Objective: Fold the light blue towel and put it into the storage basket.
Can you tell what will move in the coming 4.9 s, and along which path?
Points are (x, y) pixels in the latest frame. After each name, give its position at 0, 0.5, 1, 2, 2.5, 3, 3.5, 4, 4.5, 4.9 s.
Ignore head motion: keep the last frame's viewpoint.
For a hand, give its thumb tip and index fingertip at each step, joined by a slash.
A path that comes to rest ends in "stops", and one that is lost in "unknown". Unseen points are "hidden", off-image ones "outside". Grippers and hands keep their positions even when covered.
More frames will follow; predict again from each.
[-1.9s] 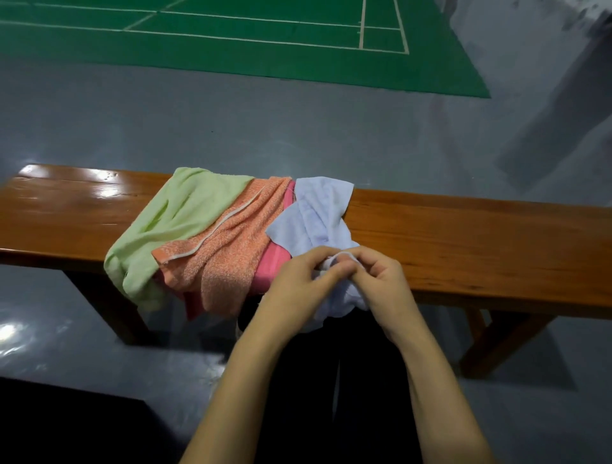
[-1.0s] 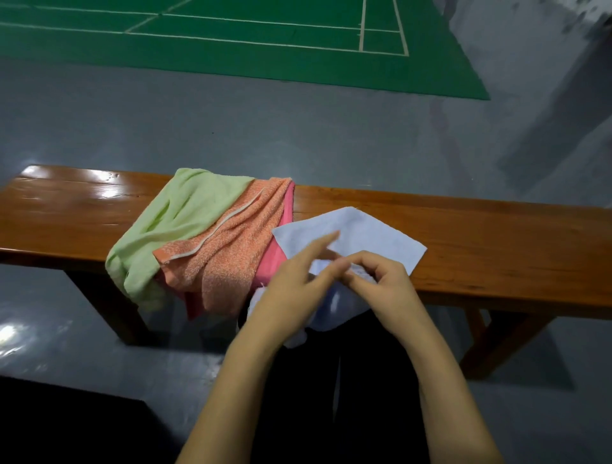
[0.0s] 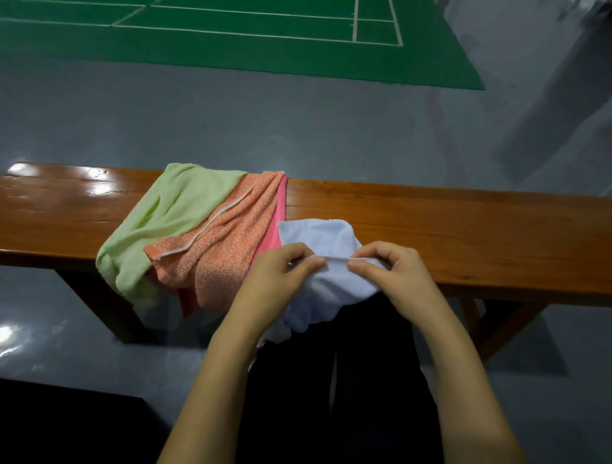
light blue towel: (323, 271) (307, 272) (320, 270) (331, 277) (325, 286) (319, 298) (315, 294) (300, 262) (301, 143) (306, 233)
left hand: (321, 259)/(316, 272) (252, 248)/(254, 261) (297, 245)/(305, 232) (343, 246)/(340, 256) (306, 276)/(286, 291) (248, 270)/(228, 287) (223, 286)/(217, 276) (196, 203)/(188, 207) outside (113, 29)/(128, 52)
right hand: (349, 263)/(351, 263) (390, 262)/(378, 260) (352, 242)/(348, 245) (341, 252)/(338, 258) (405, 246)/(391, 250) (427, 265)/(414, 266) (434, 263)/(423, 265) (430, 200)/(422, 202) outside/(555, 4) (571, 23)/(547, 39)

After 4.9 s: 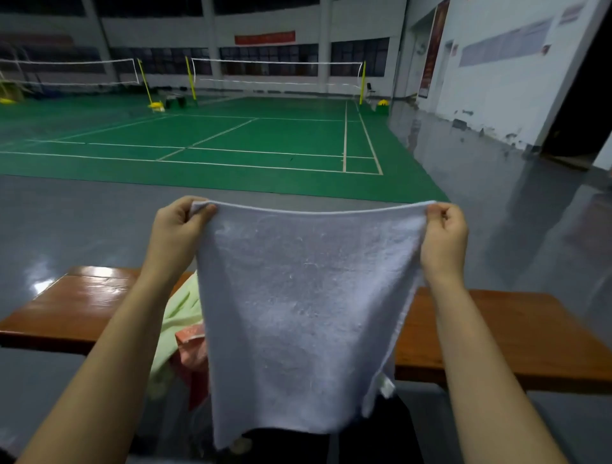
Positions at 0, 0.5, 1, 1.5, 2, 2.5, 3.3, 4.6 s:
light blue towel: (306, 311) (323, 213) (313, 336) (312, 328) (310, 329) (315, 316) (322, 348) (329, 349)
left hand: (214, 205)/(218, 214) (218, 174)/(221, 186) (245, 340)/(241, 347) (261, 313)/(260, 314) (258, 304)/(240, 303) (269, 279)/(269, 282) (303, 324)/(308, 322) (286, 373)/(267, 375)
right hand: (434, 202)/(426, 208) (443, 183)/(431, 186) (400, 337)/(396, 337) (262, 318)/(266, 324) (263, 312)/(263, 312) (274, 308)/(273, 303) (305, 327)/(305, 310) (351, 314)/(349, 312)

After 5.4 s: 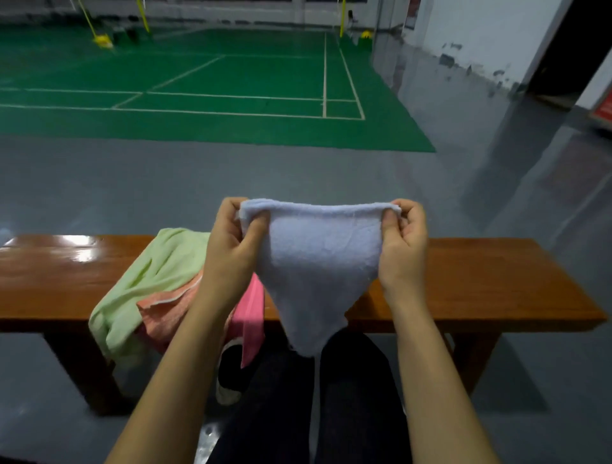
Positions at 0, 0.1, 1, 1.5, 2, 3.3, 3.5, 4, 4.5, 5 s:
light blue towel: (318, 258) (324, 261) (312, 265) (308, 305) (304, 289) (300, 283) (301, 284) (309, 300) (331, 283) (482, 336)
left hand: (264, 212)/(260, 216) (266, 193)/(263, 195) (272, 265)/(276, 265) (269, 301)/(270, 298) (269, 252)/(268, 257) (272, 278)/(261, 282) (272, 280)/(255, 281) (287, 278)/(284, 282) (299, 259)/(307, 253) (458, 287)/(464, 286)
right hand: (388, 207)/(386, 209) (400, 193)/(398, 195) (365, 261)/(359, 260) (355, 294)/(351, 298) (342, 253)/(339, 257) (325, 266)/(333, 260) (326, 277)/(349, 271) (323, 279)/(323, 279) (359, 261)/(362, 251) (548, 340)/(559, 338)

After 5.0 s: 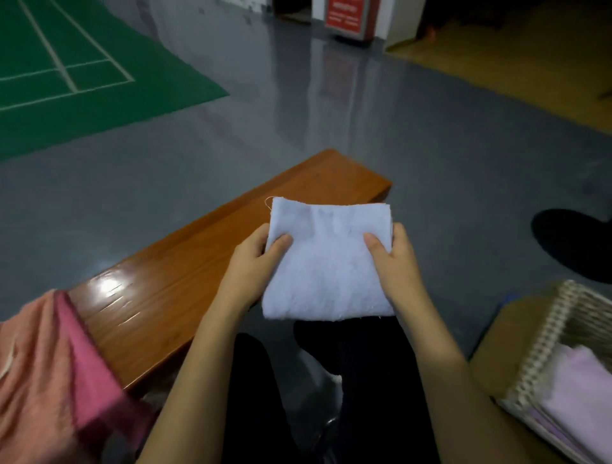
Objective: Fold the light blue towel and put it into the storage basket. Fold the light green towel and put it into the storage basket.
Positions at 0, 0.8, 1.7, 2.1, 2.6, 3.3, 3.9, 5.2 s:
light blue towel: (329, 258) outside outside (611, 415) (595, 413) (586, 410) (593, 414) hidden
left hand: (292, 231)/(297, 226) (604, 311)/(594, 312) (589, 368)/(589, 355) (603, 412)/(591, 381) (591, 414)/(571, 381) (560, 411)/(588, 376) (573, 402)/(565, 385) (311, 263)/(303, 267)
right hand: (368, 231)/(373, 225) outside outside outside (610, 424)/outside (568, 430)/outside (601, 438)/(610, 426) (340, 252)/(337, 251)

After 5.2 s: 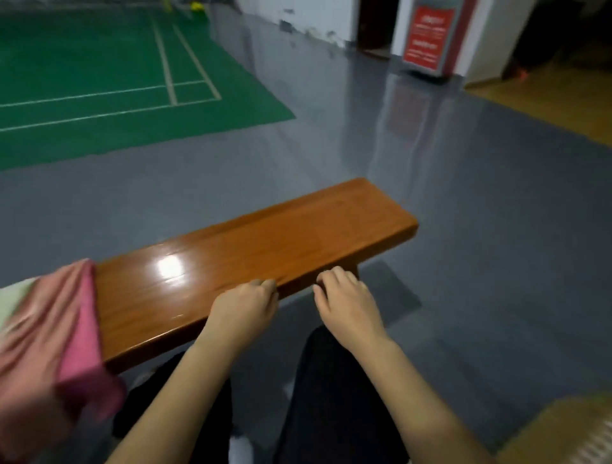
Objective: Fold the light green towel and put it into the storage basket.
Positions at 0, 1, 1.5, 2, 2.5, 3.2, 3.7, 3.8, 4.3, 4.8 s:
light green towel: (11, 298) (11, 298) outside outside outside outside outside outside outside outside
left hand: (280, 286)/(274, 288) outside outside outside outside (35, 333)/(18, 350) (64, 343)/(54, 337) (95, 345)/(88, 325) (53, 355)/(42, 353) (100, 344)/(96, 319)
right hand: (312, 281)/(315, 279) outside/(17, 354) outside outside outside (125, 271)/(119, 274) (101, 339)/(97, 338) (103, 340)/(98, 341) (114, 342)/(128, 334) (105, 353)/(108, 349)

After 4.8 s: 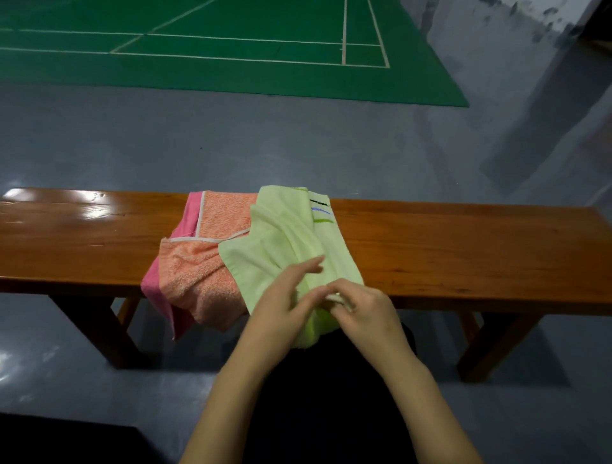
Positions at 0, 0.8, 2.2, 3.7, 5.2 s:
light green towel: (290, 249) (316, 257) (304, 270) (316, 269) (345, 291)
left hand: (331, 291)/(329, 264) (321, 289)/(326, 263) (332, 288)/(333, 293) (326, 281)/(335, 271) (337, 265)/(332, 266)
right hand: (325, 299)/(323, 295) (340, 290)/(349, 301) (343, 292)/(346, 294) (348, 274)/(340, 269) (426, 287)/(403, 277)

